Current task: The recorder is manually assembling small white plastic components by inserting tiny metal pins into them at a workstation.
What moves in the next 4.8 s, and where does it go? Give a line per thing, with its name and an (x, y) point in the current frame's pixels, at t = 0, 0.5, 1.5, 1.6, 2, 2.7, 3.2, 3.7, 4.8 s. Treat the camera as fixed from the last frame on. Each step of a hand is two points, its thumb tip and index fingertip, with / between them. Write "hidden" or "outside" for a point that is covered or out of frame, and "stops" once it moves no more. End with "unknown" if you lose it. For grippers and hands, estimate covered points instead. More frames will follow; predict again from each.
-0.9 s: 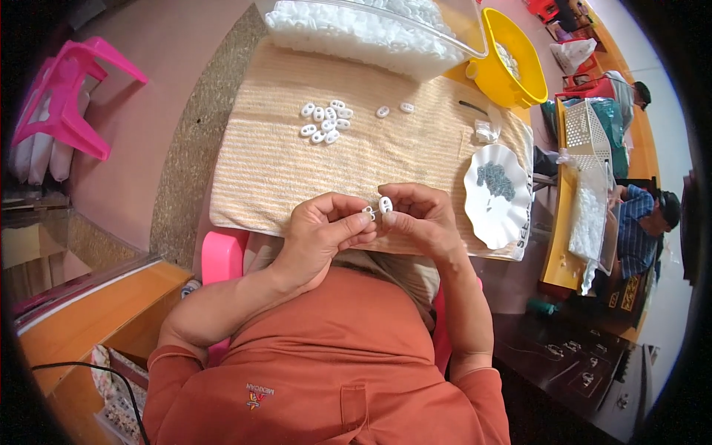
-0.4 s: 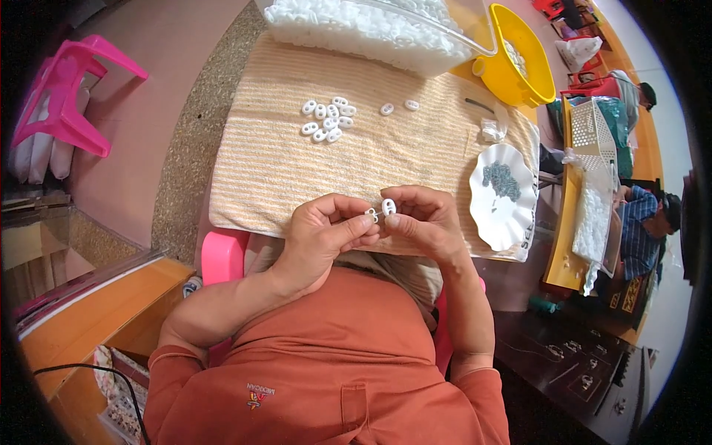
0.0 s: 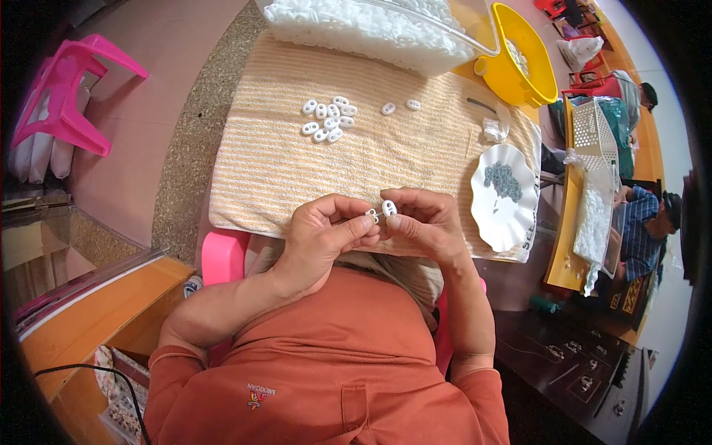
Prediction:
white oval plastic shell: (389, 208) (387, 205) (402, 192) (402, 191) (404, 194) (407, 197) (394, 208) (391, 208) (385, 214)
right hand: (393, 219)/(383, 196) (391, 216)/(380, 192) (404, 198)/(402, 186) (406, 198)/(404, 186) (421, 203)/(411, 190) (417, 204)/(411, 187) (396, 222)/(390, 195) (395, 220)/(387, 195) (389, 226)/(380, 202)

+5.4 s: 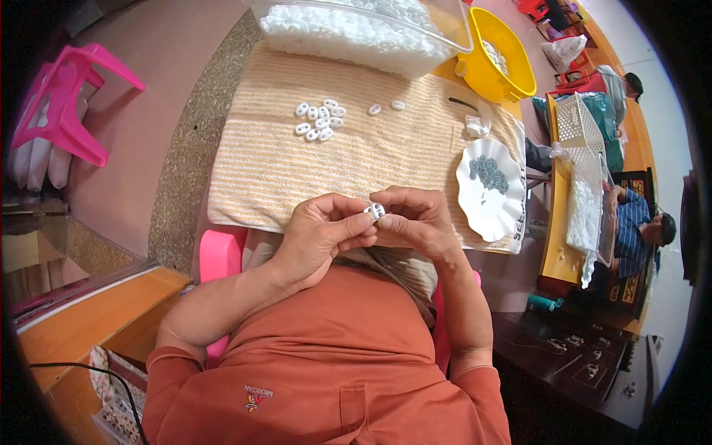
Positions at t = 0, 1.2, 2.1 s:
left hand: (362, 217)/(365, 207) (369, 226)/(360, 223) (368, 222)/(368, 219)
right hand: (383, 219)/(373, 198) (379, 239)/(369, 216) (555, 124)/(565, 115)

